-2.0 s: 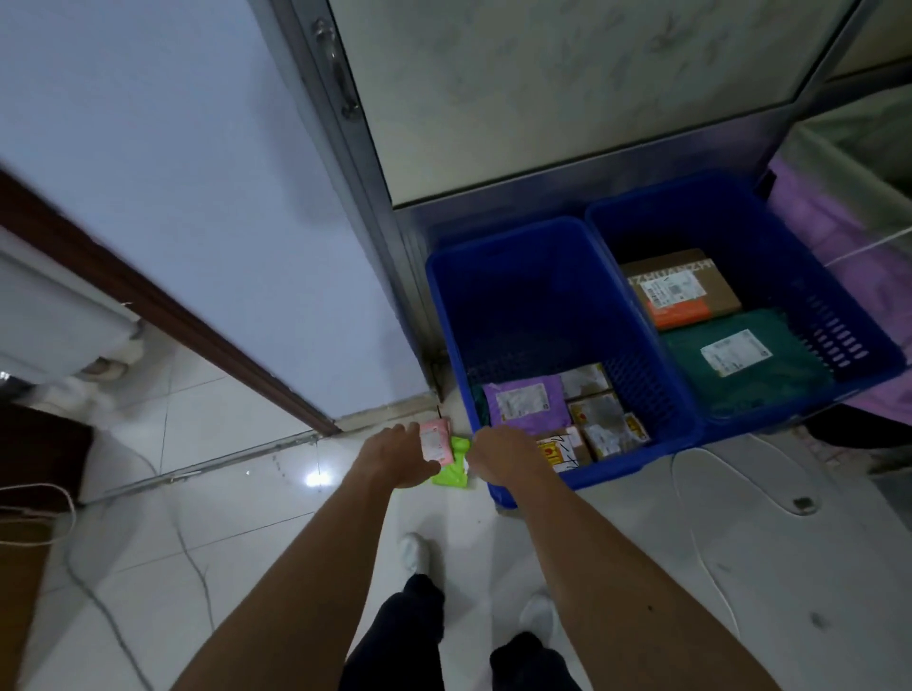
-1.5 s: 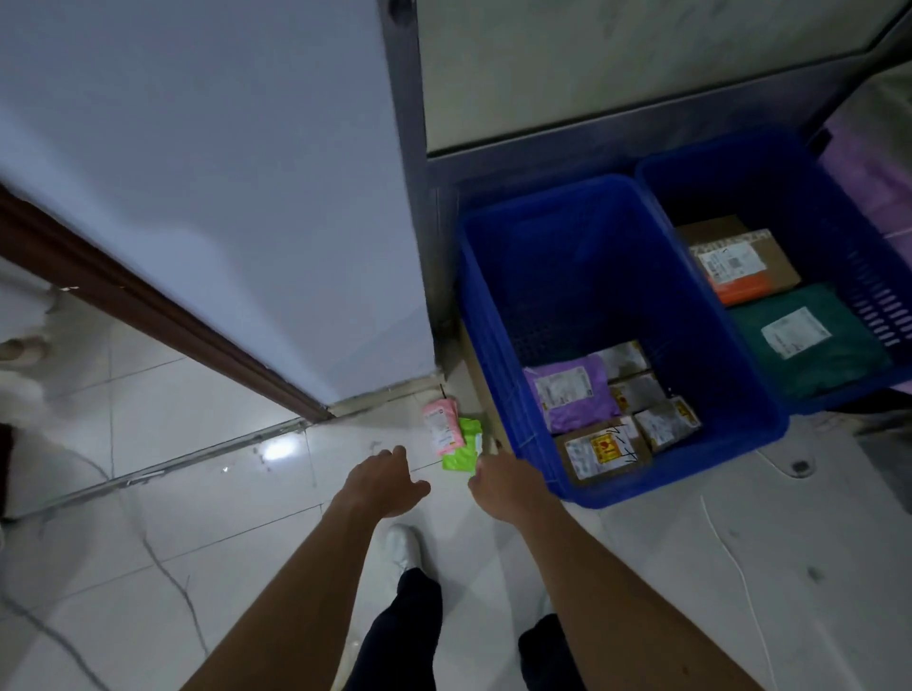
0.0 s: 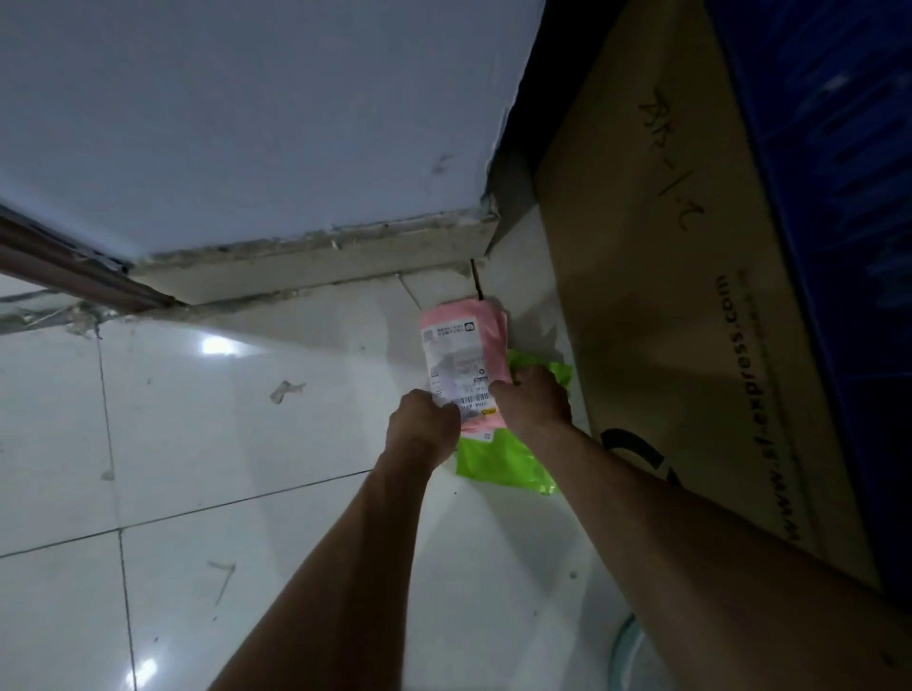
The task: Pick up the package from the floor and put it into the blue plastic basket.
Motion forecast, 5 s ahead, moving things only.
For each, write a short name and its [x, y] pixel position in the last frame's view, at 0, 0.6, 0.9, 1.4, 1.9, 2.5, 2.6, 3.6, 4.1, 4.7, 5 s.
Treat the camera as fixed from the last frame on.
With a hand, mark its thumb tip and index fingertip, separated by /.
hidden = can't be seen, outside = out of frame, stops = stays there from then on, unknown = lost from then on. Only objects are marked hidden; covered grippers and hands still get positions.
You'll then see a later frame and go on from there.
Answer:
pink mailer package: [465, 365] [522, 449] hidden hidden hidden hidden hidden hidden hidden hidden hidden
left hand: [449, 411]/[449, 415] [408, 610]/[422, 619] unknown
right hand: [494, 388]/[505, 396] [607, 573]/[585, 519] unknown

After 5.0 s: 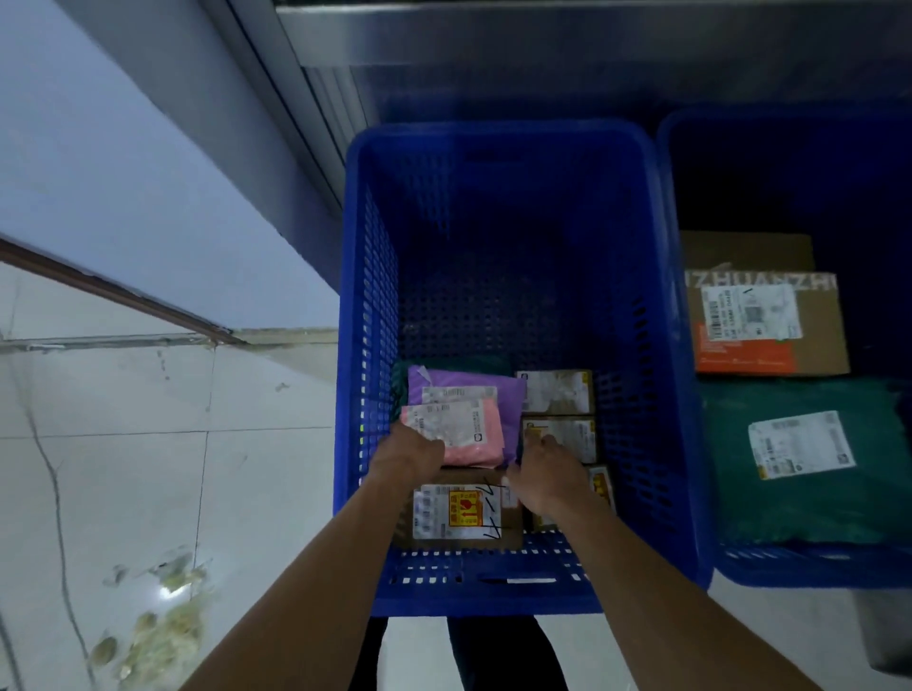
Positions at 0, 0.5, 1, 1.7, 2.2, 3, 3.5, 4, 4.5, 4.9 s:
lime green mailer package: [375, 415] [375, 415] [375, 415] [375, 415] [375, 415] [375, 415] [327, 400] [178, 314] outside outside
left hand: [436, 446]/[409, 436] [368, 464]/[356, 468] [151, 428]/[165, 439] [93, 415]/[94, 417] [277, 422]/[278, 431] [346, 420]/[350, 422] [296, 392]/[292, 391] [127, 320]/[145, 328] outside outside
right hand: [511, 458]/[522, 444] [500, 400]/[531, 388] [405, 362]/[438, 391] [254, 450]/[246, 482] [342, 434]/[347, 449] [383, 429]/[393, 430] [331, 412]/[334, 410] [162, 341]/[159, 345] outside unknown

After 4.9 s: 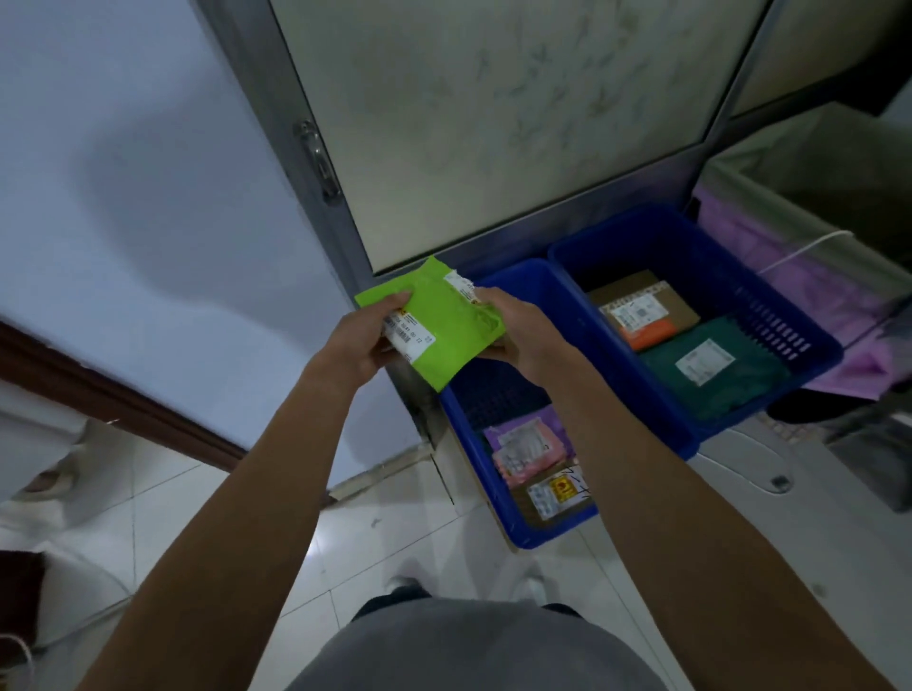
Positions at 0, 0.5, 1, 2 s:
lime green mailer package: [432, 322] [485, 306] [524, 330] [533, 425]
left hand: [413, 299]/[412, 305] [458, 302]/[463, 307] [492, 341]/[492, 344] [507, 446]/[503, 450]
right hand: [476, 291]/[462, 305] [511, 312]/[507, 322] [559, 325]/[551, 334] [557, 413]/[561, 428]

